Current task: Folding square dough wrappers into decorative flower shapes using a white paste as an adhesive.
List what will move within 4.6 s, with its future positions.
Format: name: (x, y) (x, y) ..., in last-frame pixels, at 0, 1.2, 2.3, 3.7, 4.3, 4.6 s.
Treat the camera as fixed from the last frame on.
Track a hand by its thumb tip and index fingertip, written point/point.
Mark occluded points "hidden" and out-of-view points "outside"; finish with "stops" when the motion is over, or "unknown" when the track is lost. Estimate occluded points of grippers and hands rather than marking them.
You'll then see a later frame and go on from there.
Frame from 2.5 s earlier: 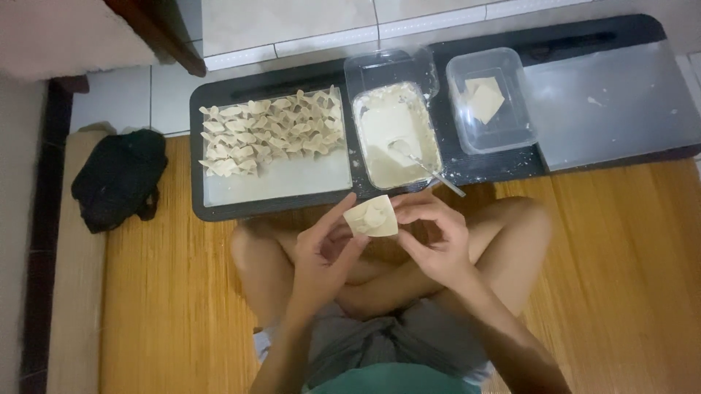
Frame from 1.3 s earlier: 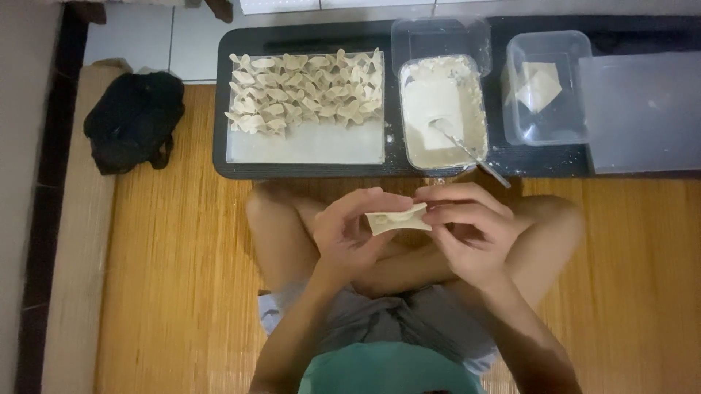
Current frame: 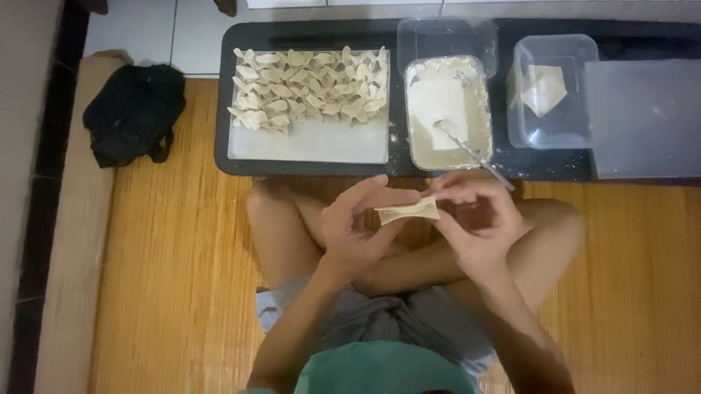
pale dough wrapper: (409, 210) (433, 223) (440, 220) (455, 195) stops
left hand: (416, 212)/(388, 176) (427, 218)/(419, 183) (431, 221)/(416, 181) (422, 208)/(421, 217) (433, 223)/(433, 204) (432, 229)/(448, 220)
right hand: (424, 203)/(441, 198) (439, 231)/(440, 218) (439, 224)/(445, 221) (451, 202)/(457, 187) (448, 196)/(462, 193) (450, 197)/(463, 185)

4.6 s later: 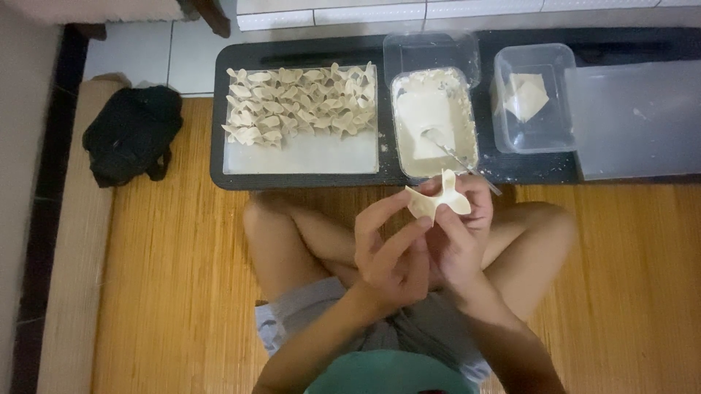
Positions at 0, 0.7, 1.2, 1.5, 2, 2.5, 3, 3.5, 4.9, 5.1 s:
pale dough wrapper: (439, 200) (436, 205) (431, 212) (428, 214) (431, 216) (430, 219) (431, 219) (426, 217) (421, 207) (422, 208)
left hand: (420, 234)/(433, 225) (423, 215)/(415, 198) (425, 230)/(422, 210) (430, 232)/(421, 212) (422, 229)/(424, 214) (426, 222)/(422, 216) (431, 227)/(424, 218) (427, 221)/(420, 214) (416, 209)/(385, 200) (415, 208)/(379, 197)
right hand: (437, 203)/(449, 190) (436, 203)/(436, 191) (427, 211)/(429, 199) (430, 218)/(429, 200) (427, 216)/(429, 199) (423, 216)/(427, 204) (434, 214)/(428, 203) (429, 215)/(426, 205) (423, 209)/(423, 202) (424, 209)/(425, 203)

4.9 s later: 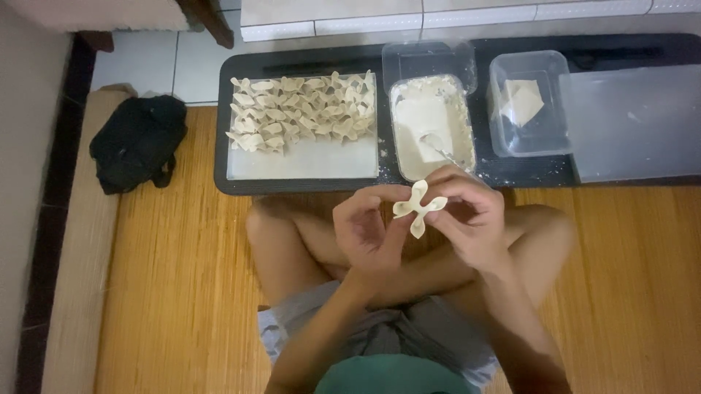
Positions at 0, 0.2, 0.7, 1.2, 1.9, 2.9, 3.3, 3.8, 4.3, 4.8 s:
pale dough wrapper: (419, 209) (421, 210) (423, 210) (425, 203) (417, 204) (358, 206) (325, 197) (316, 193) (302, 152) (297, 148)
left hand: (414, 210)/(384, 202) (414, 209)/(378, 199) (416, 208)/(386, 195) (414, 207)/(400, 179) (409, 210)/(384, 193) (357, 209)/(333, 200) (324, 204)/(299, 195) (317, 199)/(291, 188) (290, 206)/(279, 191) (297, 188)/(289, 167)
right hand: (422, 211)/(422, 204) (423, 210)/(424, 205) (425, 208)/(426, 206) (430, 191)/(432, 173) (415, 205)/(417, 197) (363, 203)/(359, 199) (332, 194)/(326, 190) (320, 189)/(313, 187) (307, 154)/(304, 148) (302, 147)/(297, 138)

